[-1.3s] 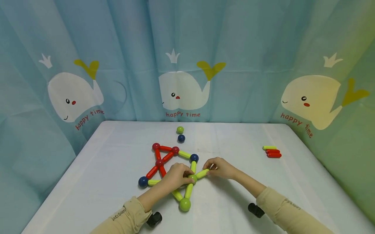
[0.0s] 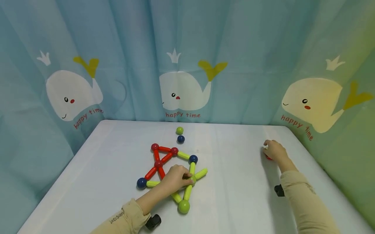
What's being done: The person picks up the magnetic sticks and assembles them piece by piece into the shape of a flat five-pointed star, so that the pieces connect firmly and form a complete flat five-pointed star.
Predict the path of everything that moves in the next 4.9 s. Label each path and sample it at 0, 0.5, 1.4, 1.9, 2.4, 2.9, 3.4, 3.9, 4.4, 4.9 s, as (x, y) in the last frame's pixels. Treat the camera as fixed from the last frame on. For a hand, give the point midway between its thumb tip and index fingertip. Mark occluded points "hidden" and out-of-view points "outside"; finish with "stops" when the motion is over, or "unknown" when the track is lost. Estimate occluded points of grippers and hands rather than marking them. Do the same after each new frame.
green magnetic stick: hidden (266, 147) (246, 141) (226, 152) (203, 161) stops
right hand: (272, 147) (271, 149) (251, 142) (231, 153) (207, 162) (207, 163) (207, 162) (205, 151) (195, 136) (191, 131)

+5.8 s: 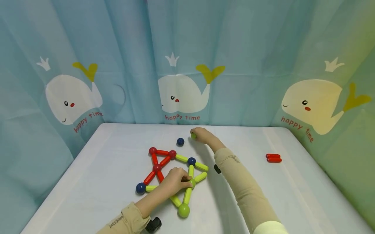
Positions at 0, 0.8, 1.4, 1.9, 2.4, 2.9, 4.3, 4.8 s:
magnetic stick-and-ball star assembly: (172, 174) (172, 174) (172, 174) (172, 174) (172, 174) (172, 174) (180, 173) (177, 175)
green magnetic stick: (200, 177) (200, 177) (200, 177) (200, 177) (200, 177) (201, 178) (200, 192) (191, 200)
green magnetic stick: (202, 166) (202, 166) (202, 166) (202, 166) (202, 166) (200, 167) (206, 181) (201, 191)
green magnetic ball: (193, 135) (202, 141) (208, 151) (214, 167) (211, 172) (210, 172) (213, 193) (204, 205)
left hand: (200, 184) (200, 183) (200, 183) (200, 183) (200, 183) (200, 183) (199, 191) (188, 199)
right hand: (200, 137) (209, 142) (214, 151) (221, 167) (218, 173) (216, 173) (221, 195) (218, 204)

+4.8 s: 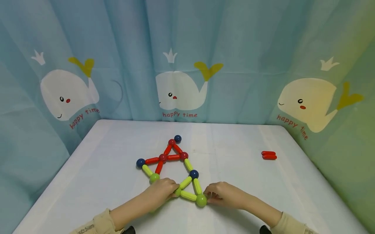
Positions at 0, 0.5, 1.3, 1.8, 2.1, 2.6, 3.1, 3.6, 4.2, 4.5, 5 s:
green magnetic stick: (188, 196) (180, 200) (177, 202) stops
green magnetic stick: (197, 187) (191, 192) (189, 194) stops
green magnetic ball: (201, 201) (192, 206) (189, 209) stops
red magnetic stick: (270, 157) (270, 157) (269, 157) (268, 159) (262, 158) (241, 153) (220, 154) (209, 154) (201, 167) (198, 173) (198, 174)
left hand: (185, 194) (178, 194) (196, 179) stops
right hand: (214, 200) (254, 164) (280, 159) (276, 159) (269, 159) (249, 155) (227, 155) (216, 155) (208, 167) (204, 173) (221, 165)

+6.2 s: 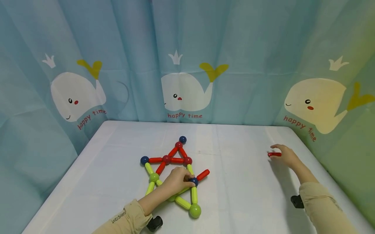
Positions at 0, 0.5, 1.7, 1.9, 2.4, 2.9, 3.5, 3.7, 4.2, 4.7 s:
red magnetic stick: (275, 154) (275, 156) (229, 150) (218, 150) (198, 158) (197, 162) stops
right hand: (279, 153) (284, 156) (237, 151) (226, 152) (206, 159) (205, 163) (200, 148) (195, 143) (189, 142) (193, 146)

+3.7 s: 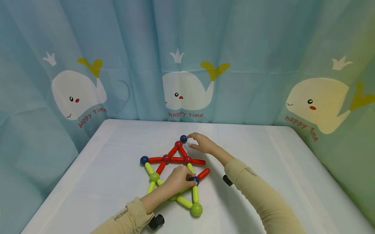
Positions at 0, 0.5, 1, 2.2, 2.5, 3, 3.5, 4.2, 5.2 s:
magnetic stick-and-ball star assembly: (176, 174) (176, 174) (176, 174) (176, 174) (176, 174) (176, 174) (176, 175) (199, 167) (198, 161)
green magnetic stick: (185, 201) (185, 201) (185, 201) (185, 201) (185, 201) (185, 201) (185, 201) (212, 192) (210, 184)
green magnetic stick: (196, 194) (196, 194) (196, 194) (196, 194) (196, 194) (196, 194) (196, 194) (221, 184) (219, 177)
green magnetic ball: (196, 209) (196, 209) (196, 209) (196, 209) (196, 209) (196, 209) (196, 209) (225, 198) (222, 190)
red magnetic stick: (204, 174) (204, 174) (204, 174) (204, 174) (204, 174) (204, 174) (204, 174) (224, 165) hidden
red magnetic stick: (199, 162) (199, 162) (199, 162) (199, 162) (199, 162) (199, 162) (199, 162) (218, 156) (219, 151)
blue magnetic ball: (183, 138) (183, 139) (188, 143) (206, 153) (209, 157) (210, 164) (211, 165) hidden (230, 155)
left hand: (203, 181) (203, 181) (203, 181) (203, 181) (204, 181) (204, 182) (204, 182) (185, 171) (191, 163)
right hand: (196, 142) (190, 141) (193, 145) (211, 153) (215, 158) (217, 164) (216, 166) unknown

